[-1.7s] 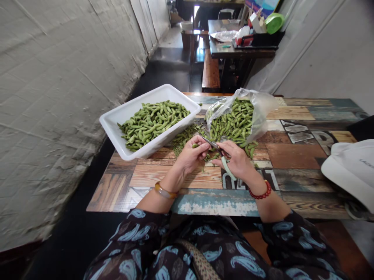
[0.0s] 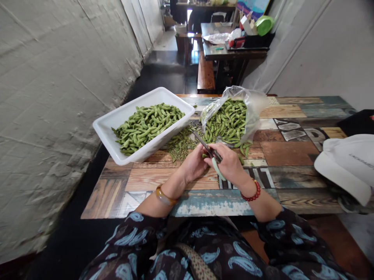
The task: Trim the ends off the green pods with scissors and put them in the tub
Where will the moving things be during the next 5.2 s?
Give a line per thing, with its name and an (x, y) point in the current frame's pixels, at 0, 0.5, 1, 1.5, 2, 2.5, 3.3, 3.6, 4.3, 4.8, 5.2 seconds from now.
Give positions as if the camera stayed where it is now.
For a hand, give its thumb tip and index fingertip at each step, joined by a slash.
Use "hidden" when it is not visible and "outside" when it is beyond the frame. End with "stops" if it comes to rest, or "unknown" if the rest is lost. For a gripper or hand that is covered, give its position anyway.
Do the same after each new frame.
scissors with pale green handles: (210, 152) (221, 148) (225, 149) (216, 150) (215, 151) (216, 153) (215, 152) (215, 153) (233, 143) (233, 145) (225, 148)
handful of green pods: (204, 155) (207, 153) (206, 151) (197, 147) (197, 148) (195, 147) (197, 146) (196, 146) (196, 145) (208, 146) (202, 143)
left hand: (205, 143)/(213, 149) (215, 148)/(214, 154) (214, 153)/(212, 152) (206, 145)/(205, 145) (208, 148)/(209, 147) (207, 147)/(205, 148) (206, 145)/(201, 145) (205, 145)/(200, 146) (205, 143)/(204, 145) (214, 147)/(211, 148) (207, 141)/(207, 141)
right hand: (208, 158)/(206, 148) (211, 153)/(215, 143) (215, 150)/(219, 138) (211, 160)/(210, 144) (210, 162)/(208, 147) (210, 159)/(210, 148) (207, 162)/(210, 147) (207, 162)/(210, 149) (222, 145)/(224, 135) (223, 145)/(223, 135) (216, 153)/(217, 140)

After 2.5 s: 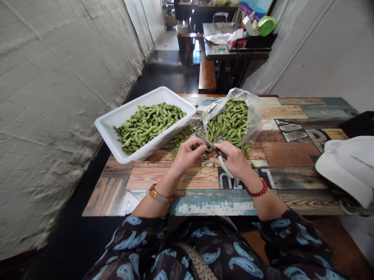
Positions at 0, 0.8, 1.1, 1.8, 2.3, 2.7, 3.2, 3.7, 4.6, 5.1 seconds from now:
scissors with pale green handles: (217, 152) (216, 151) (216, 152) (234, 143) (235, 145) (226, 148) (219, 150) (218, 151) (220, 153) (222, 151)
handful of green pods: (196, 146) (198, 145) (198, 145) (197, 145) (209, 146) (203, 142) (199, 146) (199, 146) stops
left hand: (209, 146)/(206, 147) (207, 145)/(203, 144) (207, 145)/(202, 145) (206, 142)/(206, 144) (216, 147)/(212, 148) (209, 141)/(208, 140) (213, 146)/(214, 146) (212, 147)/(214, 146) (210, 146)/(207, 148) (205, 140)/(201, 140)
right hand: (211, 159)/(211, 148) (208, 162)/(211, 146) (208, 161)/(211, 149) (223, 144)/(225, 135) (224, 145)/(225, 135) (217, 153)/(219, 140) (212, 161)/(212, 145) (212, 161)/(211, 148) stops

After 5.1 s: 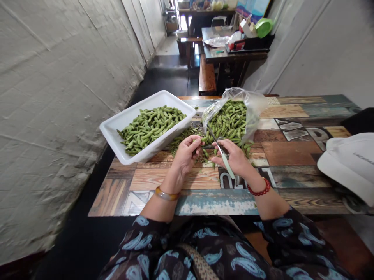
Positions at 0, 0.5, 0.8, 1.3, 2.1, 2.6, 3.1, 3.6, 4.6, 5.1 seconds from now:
left hand: (204, 140)/(200, 141) (207, 141)/(204, 144) (207, 142)/(203, 145) (195, 141)/(195, 141) (209, 150)/(208, 150) (208, 144)/(206, 144) (210, 146)/(210, 147) (209, 146)/(206, 145) (208, 143)/(206, 142) (210, 144)/(210, 145)
right hand: (210, 158)/(212, 146) (209, 162)/(212, 147) (210, 159)/(213, 148) (216, 151)/(218, 142) (217, 150)/(218, 141) (211, 162)/(213, 145) (210, 164)/(211, 149) (212, 159)/(212, 149) (212, 158)/(212, 145) (211, 159)/(212, 146)

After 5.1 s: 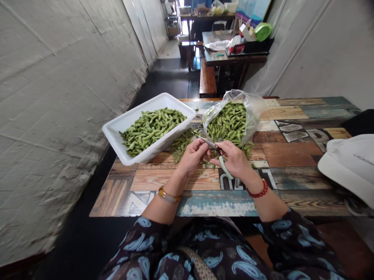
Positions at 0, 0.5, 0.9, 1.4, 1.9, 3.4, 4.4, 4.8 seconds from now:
scissors with pale green handles: (217, 151) (216, 151) (217, 151) (234, 140) (232, 144) (246, 139) (248, 137) (245, 138)
left hand: (210, 145)/(210, 146) (211, 145)/(211, 146) (211, 144)/(212, 148) (200, 139)/(200, 142) unknown
right hand: (212, 160)/(212, 147) (211, 160)/(212, 147) (212, 158)/(212, 148) (222, 144)/(223, 137) (222, 147)/(221, 139) (236, 138)/(234, 132) (238, 138)/(236, 131) (235, 137)/(233, 131)

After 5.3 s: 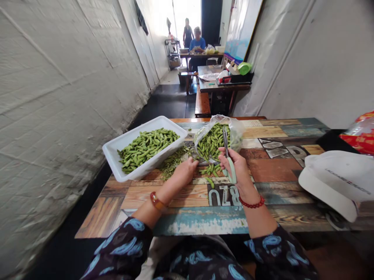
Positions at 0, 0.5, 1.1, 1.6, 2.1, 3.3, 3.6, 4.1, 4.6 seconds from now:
scissors with pale green handles: (228, 156) (227, 156) (226, 156) (226, 159) (225, 157) (240, 151) (239, 153) (240, 150) (245, 152)
clear plastic bag of green pods: (218, 138) (218, 138) (219, 137) (228, 143) (221, 145) (227, 138) stops
left hand: (194, 168)/(197, 167) (192, 159)/(194, 158) (206, 123)/(207, 125) (218, 124)/(215, 125) (201, 137)/(201, 131) (195, 174)/(201, 164) (194, 186)/(198, 174) (207, 160)/(211, 158) (205, 167)/(209, 167)
right hand: (218, 156)/(218, 150) (219, 156)/(218, 151) (222, 149)/(220, 151) (226, 150)/(225, 153) (216, 156)/(217, 154) (234, 152)/(237, 142) (232, 153)/(235, 141) (231, 151)/(231, 143) (239, 152)/(244, 146)

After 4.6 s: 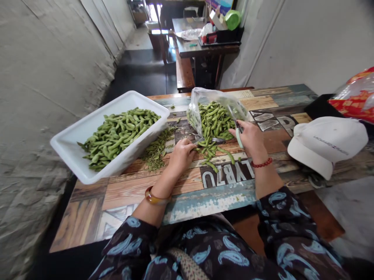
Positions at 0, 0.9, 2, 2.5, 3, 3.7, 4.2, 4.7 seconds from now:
scissors with pale green handles: (237, 128) (226, 133) (211, 141) (206, 146) (221, 131) (227, 128) (212, 142) (215, 140)
single green pod: hidden hidden (192, 147) (194, 146) (184, 143) hidden hidden hidden
left hand: (195, 150)/(199, 150) (198, 147)/(197, 145) (188, 142)/(189, 143) (195, 149)/(195, 148) (185, 143)/(184, 143) (178, 142)/(178, 133) (198, 157)/(199, 156) (189, 144)/(189, 140)
right hand: (230, 130)/(235, 122) (218, 137)/(217, 128) (200, 145)/(200, 134) (199, 148)/(197, 138) (211, 136)/(211, 125) (220, 131)/(220, 120) (211, 144)/(205, 134) (206, 143)/(205, 131)

